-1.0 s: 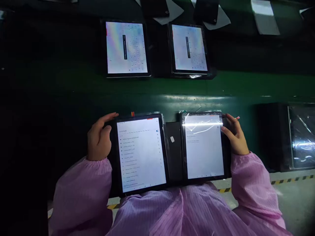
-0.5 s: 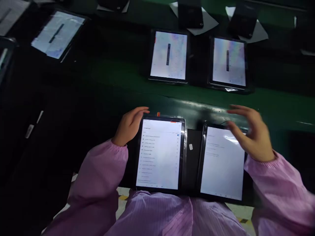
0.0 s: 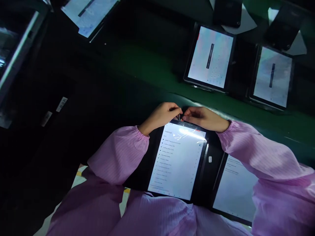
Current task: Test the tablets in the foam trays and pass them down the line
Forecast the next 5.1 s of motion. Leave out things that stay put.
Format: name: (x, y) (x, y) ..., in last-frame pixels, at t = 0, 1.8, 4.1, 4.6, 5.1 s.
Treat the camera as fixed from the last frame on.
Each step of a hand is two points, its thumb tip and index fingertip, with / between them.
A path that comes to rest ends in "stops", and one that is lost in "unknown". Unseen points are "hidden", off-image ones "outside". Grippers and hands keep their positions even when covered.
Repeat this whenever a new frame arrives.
black tablet with lit screen: (177, 161) (234, 82) stops
black foam tray: (211, 172) (188, 160) (257, 97) stops
black tablet with lit screen: (211, 57) (229, 60) (160, 182) (160, 195) outside
black foam tray: (242, 69) (263, 87) (191, 159) stops
small test card with orange tab: (182, 119) hidden outside hidden hidden
left hand: (180, 111)/(182, 114) (313, 129)/(297, 121) outside/(167, 212) outside/(171, 227) outside
right hand: (182, 120)/(186, 120) outside outside unknown

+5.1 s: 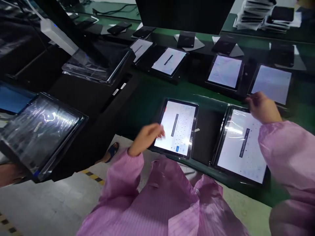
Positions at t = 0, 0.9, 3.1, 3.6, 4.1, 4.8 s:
black tablet with lit screen: (176, 127) (167, 118) (167, 117) (167, 117) (167, 117) (165, 122)
black tablet with lit screen: hidden (213, 123) (213, 123) (207, 118) (210, 131) (205, 129)
small test card with orange tab: hidden (187, 98) (236, 152) hidden hidden (189, 104)
left hand: (166, 126)/(167, 135) (164, 78)/(170, 86) (185, 113)/(184, 121) (227, 91)/(210, 96) (195, 145)/(199, 152) (162, 93)/(164, 96)

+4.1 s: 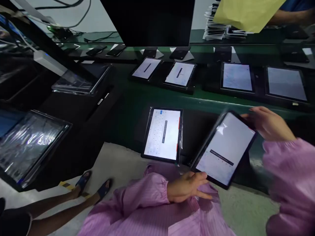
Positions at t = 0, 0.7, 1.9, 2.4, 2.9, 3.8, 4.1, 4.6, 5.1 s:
black tablet with lit screen: (225, 148) (216, 145) (216, 145) (216, 145) (216, 145) (216, 145) (221, 144) (227, 141) (222, 138)
small test card with orange tab: hidden (190, 114) (187, 118) (169, 119) (169, 121) (168, 101) stops
white SIM card with red tab: (253, 126) (253, 126) (253, 126) (253, 126) (253, 126) (274, 131) (277, 129) (252, 109) (248, 108)
left hand: (209, 175)/(216, 183) (157, 106)/(159, 109) (164, 107)/(159, 104) (153, 99)/(149, 103) (154, 101)/(149, 104) unknown
right hand: (247, 111)/(249, 112) (181, 102)/(184, 107) (173, 99)/(174, 102) (155, 101)/(156, 104) (155, 104)/(156, 107) (275, 127)/(285, 130) (283, 124)/(285, 130) (263, 101)/(260, 100) (256, 101)/(254, 99)

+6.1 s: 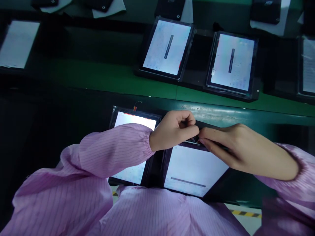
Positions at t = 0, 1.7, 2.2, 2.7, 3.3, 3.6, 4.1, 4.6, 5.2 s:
black tablet with lit screen: (167, 47) outside hidden outside hidden hidden hidden hidden hidden
black foam tray: (199, 56) outside outside outside hidden hidden hidden hidden hidden
white SIM card with red tab: (198, 138) (196, 130) (196, 130) (196, 130) (196, 130) (196, 130) (196, 130) (196, 130) (198, 128)
left hand: (196, 131)/(188, 130) (295, 66)/(263, 92) outside (142, 153)/(152, 133) (145, 135)/(151, 120) (130, 162)/(134, 157) (119, 132)/(130, 123) (124, 133)/(133, 125) (165, 152)/(166, 131)

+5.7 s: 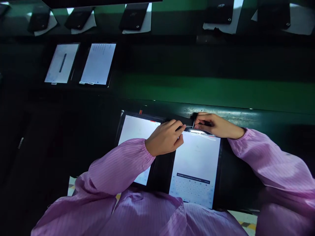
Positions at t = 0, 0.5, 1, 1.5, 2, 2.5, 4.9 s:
black foam tray: (164, 164) (164, 164) (164, 164) (164, 164) (164, 164) (164, 164) (152, 137)
black tablet with lit screen: (62, 64) (62, 64) (62, 64) (62, 64) (62, 64) (62, 64) (71, 42)
black tablet with lit screen: (98, 64) (98, 64) (98, 64) (98, 64) (98, 64) (98, 64) (134, 40)
black foam tray: (80, 65) (80, 65) (80, 65) (80, 65) (80, 65) (80, 65) (110, 52)
small test card with orange tab: (141, 112) (141, 112) (141, 112) (141, 113) (144, 111) (250, 140) hidden
white SIM card with red tab: (196, 126) (226, 114) hidden hidden hidden (244, 134) (244, 134)
left hand: (181, 134)/(185, 128) (120, 148)/(119, 132) (120, 179)/(108, 150) (124, 182)/(116, 152) (123, 179)/(112, 145) (160, 163)/(157, 137) (73, 48)/(78, 50)
right hand: (194, 127)/(197, 130) (225, 115)/(227, 118) (141, 112)/(148, 112) (136, 115)/(140, 115) (141, 112)/(142, 112) (257, 138)/(256, 136) (196, 161)/(226, 150)

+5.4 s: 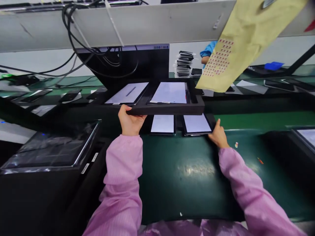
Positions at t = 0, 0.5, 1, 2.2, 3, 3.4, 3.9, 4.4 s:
black tablet with lit screen: (163, 124) (185, 121) stops
black tablet with lit screen: (197, 124) (233, 123) stops
black foam tray: (180, 125) (221, 127) stops
black tablet with lit screen: (128, 93) (147, 155) (179, 190) (180, 185) (183, 205) (180, 191) (181, 187) hidden
black tablet with lit screen: (170, 93) (201, 145) (220, 177) (237, 180) (253, 197) (241, 186) (234, 184) (266, 209)
black foam tray: (149, 98) (173, 153) (201, 182) stops
left hand: (131, 107)/(131, 105) (166, 204)/(165, 182) outside (157, 169)/(167, 173) (175, 180)/(169, 168) (186, 163)/(169, 158) (187, 157)/(170, 157) unknown
right hand: (207, 129)/(214, 120) (237, 142)/(234, 133) (270, 186)/(255, 169) (256, 152)/(244, 151) (280, 179)/(276, 167) (258, 158)/(248, 152) (242, 150)/(236, 149) (291, 196)/(294, 183)

